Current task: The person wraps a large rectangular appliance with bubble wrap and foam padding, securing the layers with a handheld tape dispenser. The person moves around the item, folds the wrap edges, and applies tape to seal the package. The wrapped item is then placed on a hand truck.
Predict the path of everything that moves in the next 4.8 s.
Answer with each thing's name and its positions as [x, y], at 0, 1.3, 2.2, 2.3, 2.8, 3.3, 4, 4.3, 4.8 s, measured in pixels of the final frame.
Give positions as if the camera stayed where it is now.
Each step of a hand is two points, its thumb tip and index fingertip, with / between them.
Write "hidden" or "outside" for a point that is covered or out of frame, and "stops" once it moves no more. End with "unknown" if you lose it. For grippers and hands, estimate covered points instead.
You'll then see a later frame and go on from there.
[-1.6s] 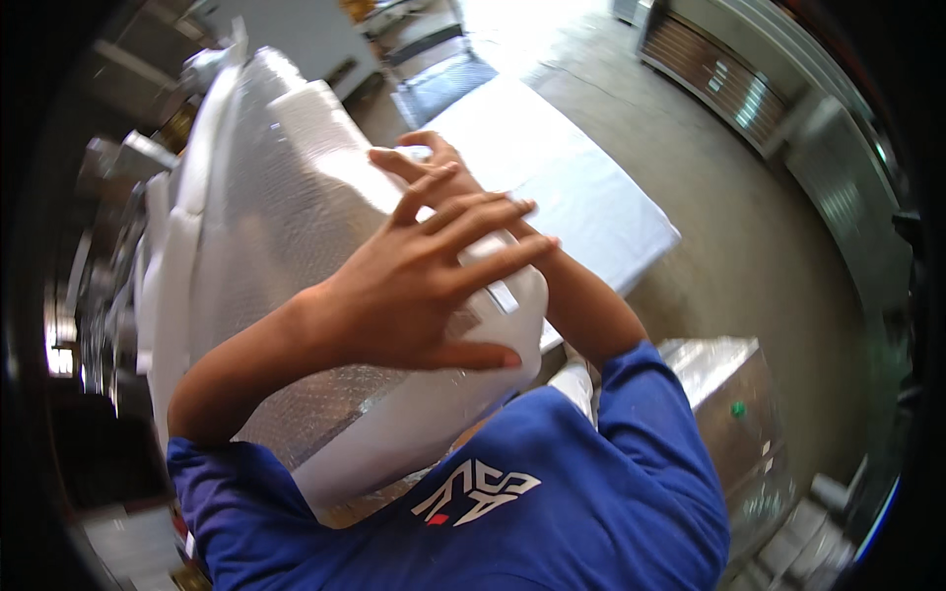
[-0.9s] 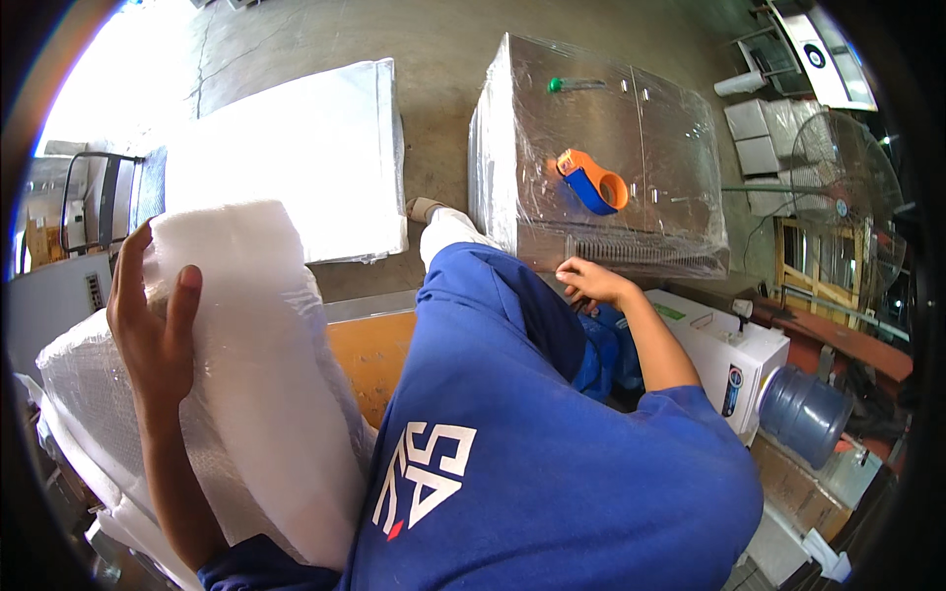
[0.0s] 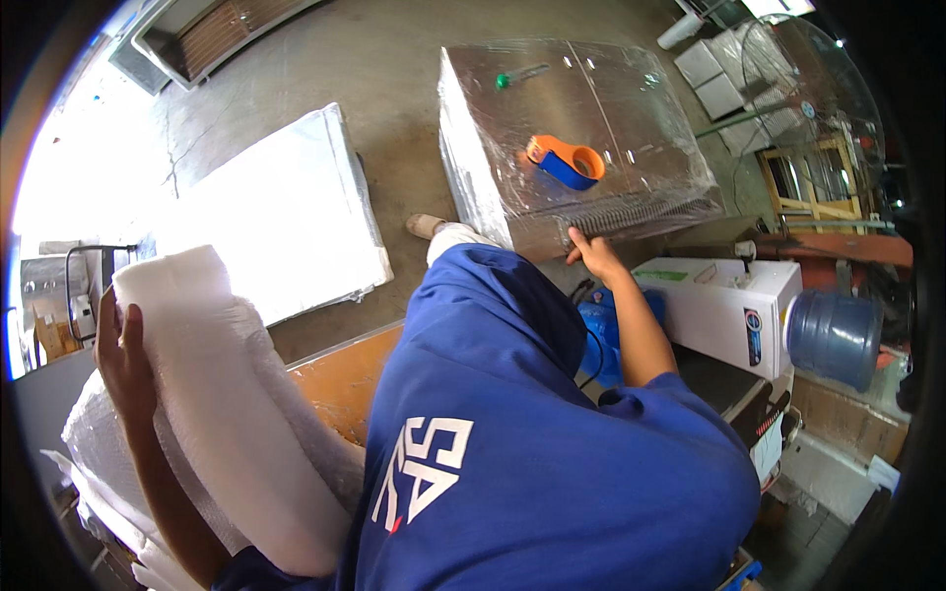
white foam strip: [222, 406] [264, 308] [185, 331] [186, 331] [185, 353] [183, 373] [230, 407] [220, 409] [222, 389]
left hand: [129, 308]/[119, 282] [167, 352]/[132, 366] [174, 311]/[175, 370] [174, 330]/[177, 380] [178, 351]/[170, 372] [187, 348]/[174, 390] [172, 373]/[155, 398] [149, 366]/[146, 390] [162, 353]/[153, 388]
right hand: [570, 227]/[571, 261] [197, 236]/[180, 268] [122, 365]/[108, 407] [128, 389]/[110, 429] [189, 338]/[158, 388] [178, 347]/[151, 380] [262, 258]/[257, 279] [473, 231]/[485, 245] [571, 186]/[597, 194]

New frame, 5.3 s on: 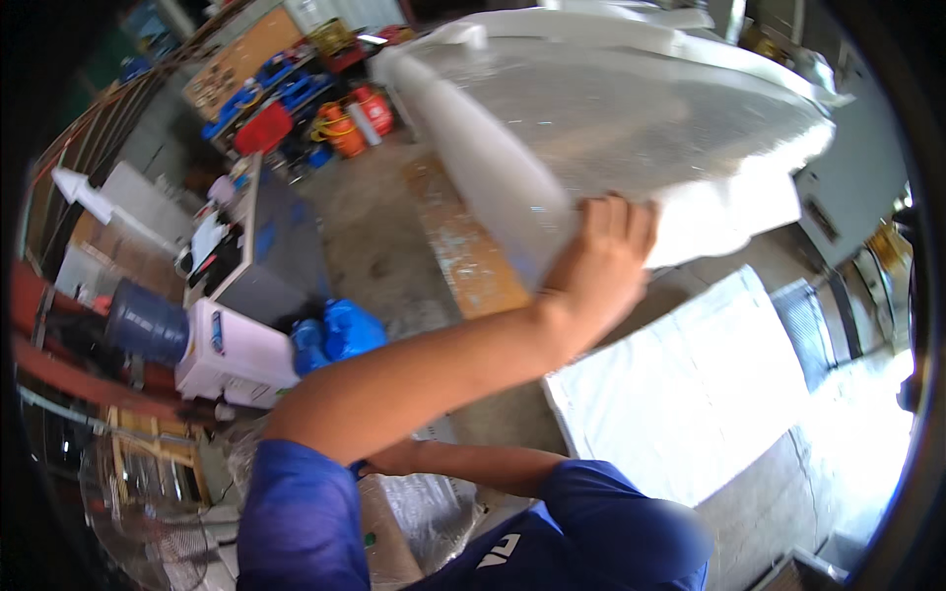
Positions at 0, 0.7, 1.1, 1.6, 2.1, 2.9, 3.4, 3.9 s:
orange and blue tape dispenser: [473, 472] [782, 366] [782, 349] [713, 94] [708, 114] [798, 198] [737, 235] [798, 242]
white foam strip: [554, 236] [755, 276] [694, 284] [638, 259] [593, 259] [628, 263] [765, 269] [769, 271]
left hand: [614, 262]/[634, 199] [690, 208]/[722, 153] [716, 208]/[708, 136] [708, 189]/[701, 146] [714, 183]/[704, 151] [714, 196]/[700, 148] [700, 199]/[701, 129] [707, 193]/[723, 121]
right hand: [357, 467]/[357, 447] [781, 372]/[765, 371] [794, 350]/[779, 356] [711, 72]/[707, 91] [687, 89]/[693, 104] [795, 171]/[786, 193] [735, 237]/[716, 245] [795, 236]/[778, 255]

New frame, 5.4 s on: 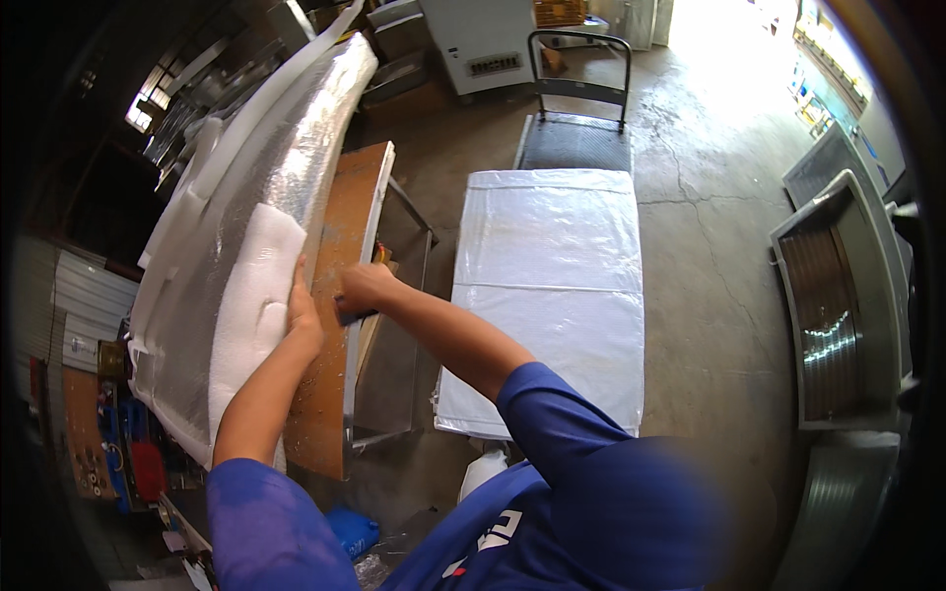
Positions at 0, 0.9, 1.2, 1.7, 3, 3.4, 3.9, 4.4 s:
orange and blue tape dispenser: [349, 309] [704, 487] [738, 488] [778, 398] [705, 67] [674, 41] [654, 40] [637, 12]
white foam strip: [234, 392] [254, 345] [254, 345] [254, 345] hidden hidden hidden hidden
blue platform hand truck: [573, 145] [573, 145] [573, 145] [573, 145] [578, 152] [601, 149] [654, 158] [687, 152]
white wrapped rectangular panel: [547, 288] [547, 288] [547, 288] [547, 288] [547, 291] [552, 259] [582, 229] [613, 179]
left hand: [286, 323]/[303, 288] [549, 451]/[540, 453] [658, 401]/[646, 400] [703, 322]/[684, 328] [598, 59]/[592, 71] [629, 68]/[626, 77] [672, 75]/[673, 87] [694, 86]/[694, 86]
right hand: [336, 312]/[355, 299] [712, 478]/[702, 488] [744, 483]/[732, 495] [784, 392]/[775, 402] [711, 67]/[715, 73] [668, 39]/[675, 45] [651, 39]/[653, 43] [643, 22]/[642, 25]

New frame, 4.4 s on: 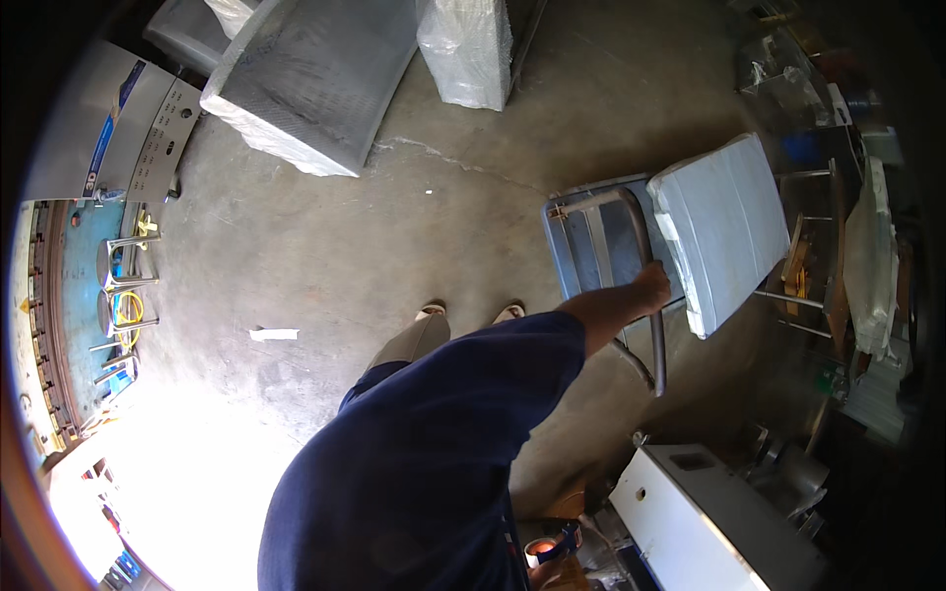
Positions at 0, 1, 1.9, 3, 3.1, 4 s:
orange and blue tape dispenser: [550, 550] [374, 551] [330, 547] [307, 531] [311, 531] [484, 500]
blue platform hand truck: [606, 244] [385, 306] [217, 310] [182, 294] [175, 300] hidden
white wrapped rectangular panel: [721, 229] [565, 277] [325, 327] [307, 289] [393, 242] [393, 242]
left hand: [649, 296]/[648, 296] [363, 419]/[363, 422] [149, 310]/[140, 300] [119, 291]/[117, 281] [147, 292]/[146, 280] [432, 335]/[426, 329]
right hand: [550, 525]/[537, 524] [386, 545]/[384, 541] [339, 545]/[345, 542] [310, 532]/[310, 530] [313, 533]/[314, 532] [493, 511]/[482, 508]

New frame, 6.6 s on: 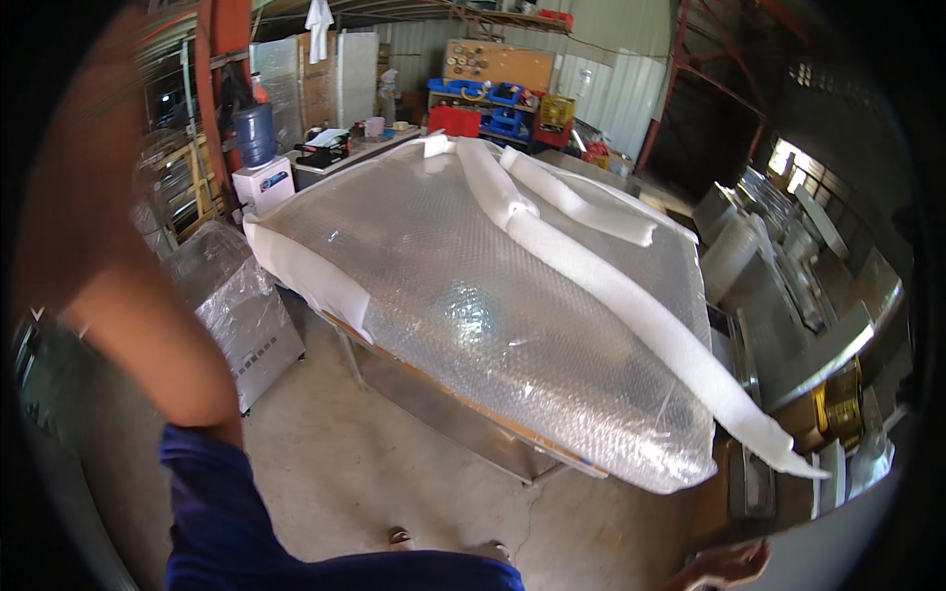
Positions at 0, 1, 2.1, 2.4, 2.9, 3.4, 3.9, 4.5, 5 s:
long white foam strip: [520, 222] [624, 307] [600, 400] [544, 385] [518, 394] [488, 368] [584, 418] [640, 403] [634, 436]
small white foam scrap: [438, 145] [363, 188] [351, 350] [345, 353] [284, 334] [297, 477] hidden hidden hidden
left hand: [204, 71]/outside [566, 324]/[589, 266] [367, 369]/[355, 325] [350, 372]/[343, 348] [269, 366]/[268, 356] [275, 462]/[268, 431] [434, 365]/[440, 311] [415, 358]/[421, 300] [412, 356]/[426, 295]
right hand: [750, 539]/[761, 539] [774, 447]/[810, 407] [687, 440]/[698, 359] [540, 414]/[573, 354] [548, 415]/[594, 387] [526, 402]/[545, 341] [508, 410]/[540, 351] [722, 417]/[730, 409] [706, 440]/[718, 455]

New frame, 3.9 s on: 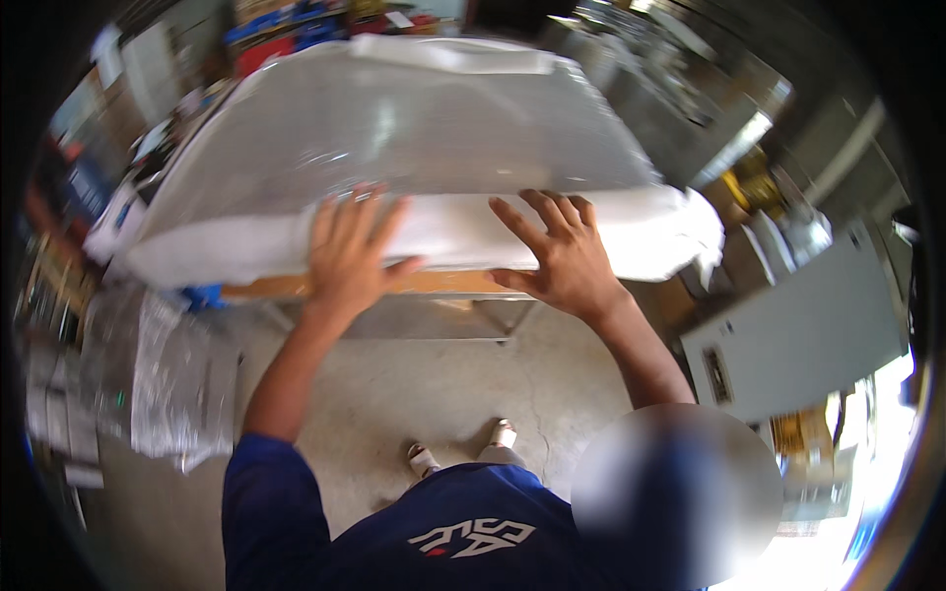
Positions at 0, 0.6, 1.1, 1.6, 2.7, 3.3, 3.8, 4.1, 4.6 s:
orange and blue tape dispenser: [556, 282] [556, 282] [556, 282] [556, 282] hidden hidden [541, 364] [612, 242] [550, 175]
long white foam strip: [599, 233] [617, 212] [621, 244] [610, 246] [591, 242] [599, 261] [583, 209] [508, 187] [469, 171]
left hand: [415, 258]/[396, 201] [389, 262]/[367, 201] [390, 261]/[370, 195] [382, 246]/[364, 190] [390, 254]/[356, 192] [449, 271]/[441, 217] [521, 278]/[500, 212] [516, 274]/[512, 213] [527, 268]/[519, 210]
right hand: [510, 263]/[521, 192] [682, 206]/[681, 201] [677, 230]/[688, 241] [666, 217]/[674, 217] [579, 272]/[601, 222] [545, 286]/[551, 281] [548, 373]/[553, 373] [620, 248]/[610, 269] [553, 146]/[554, 167]

